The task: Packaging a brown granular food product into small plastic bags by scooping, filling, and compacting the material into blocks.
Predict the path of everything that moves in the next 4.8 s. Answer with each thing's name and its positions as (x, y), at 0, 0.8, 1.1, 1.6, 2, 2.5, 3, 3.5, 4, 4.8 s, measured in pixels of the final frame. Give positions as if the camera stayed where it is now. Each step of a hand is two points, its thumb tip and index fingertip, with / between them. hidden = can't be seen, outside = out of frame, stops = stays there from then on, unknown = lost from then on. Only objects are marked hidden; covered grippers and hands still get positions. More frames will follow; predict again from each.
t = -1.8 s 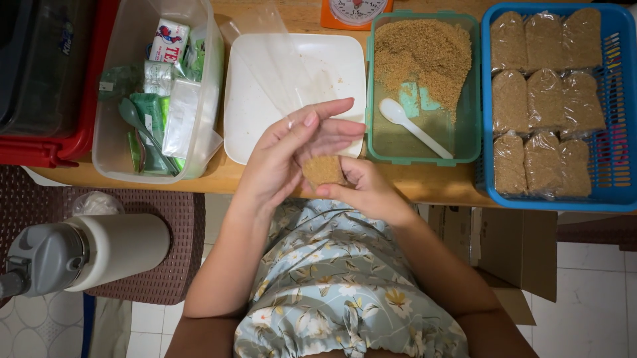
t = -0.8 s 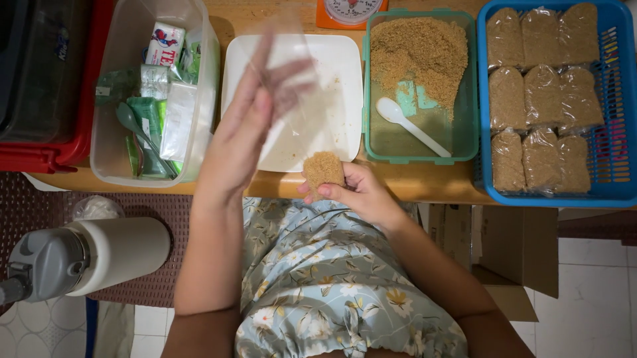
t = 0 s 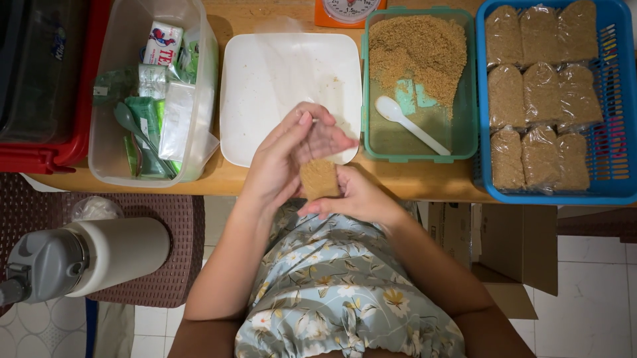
small clear plastic bag of brown granules: (318, 178) (325, 177) (324, 174) (327, 175) (327, 178) (329, 181) (312, 212) (309, 217) (324, 213) (320, 154)
left hand: (307, 113)/(334, 119) (299, 108)/(328, 123) (303, 106)/(327, 119) (304, 109)/(319, 131) (305, 113)/(320, 133) (307, 114)/(321, 135) (340, 165)/(341, 191) (332, 167)/(326, 193) (343, 171)/(362, 187) (282, 116)/(300, 133)
right hand: (307, 215)/(301, 190) (312, 181)/(307, 180) (313, 176)/(314, 195) (308, 178)/(312, 183) (309, 179)/(317, 188) (312, 178)/(315, 188) (318, 150)/(303, 159) (372, 101)/(330, 91) (365, 118)/(336, 153) (312, 174)/(312, 175)

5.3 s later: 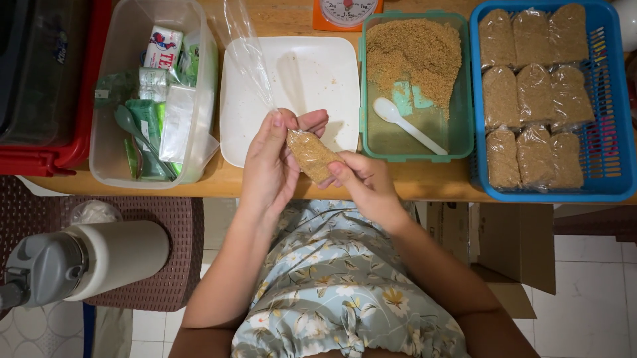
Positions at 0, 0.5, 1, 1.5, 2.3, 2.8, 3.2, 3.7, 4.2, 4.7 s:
small clear plastic bag of brown granules: (313, 155) (325, 162) (328, 165) (327, 167) (318, 154) (327, 156) (334, 162) (326, 160) (311, 151) (314, 155)
left hand: (277, 116)/(291, 126) (303, 126)/(321, 127) (301, 129)/(327, 136) (300, 128)/(320, 139) (285, 110)/(305, 127) (309, 115)/(335, 128) (324, 124)/(348, 135) (311, 117)/(338, 130) (283, 106)/(303, 116) (292, 113)/(312, 117)
right hand: (330, 164)/(318, 166) (322, 160)/(320, 120) (323, 164)/(337, 116) (317, 166)/(334, 117) (316, 171)/(325, 181) (321, 154)/(319, 149) (316, 159)/(318, 144) (333, 150)/(325, 159) (326, 164)/(321, 181) (326, 160)/(323, 173)

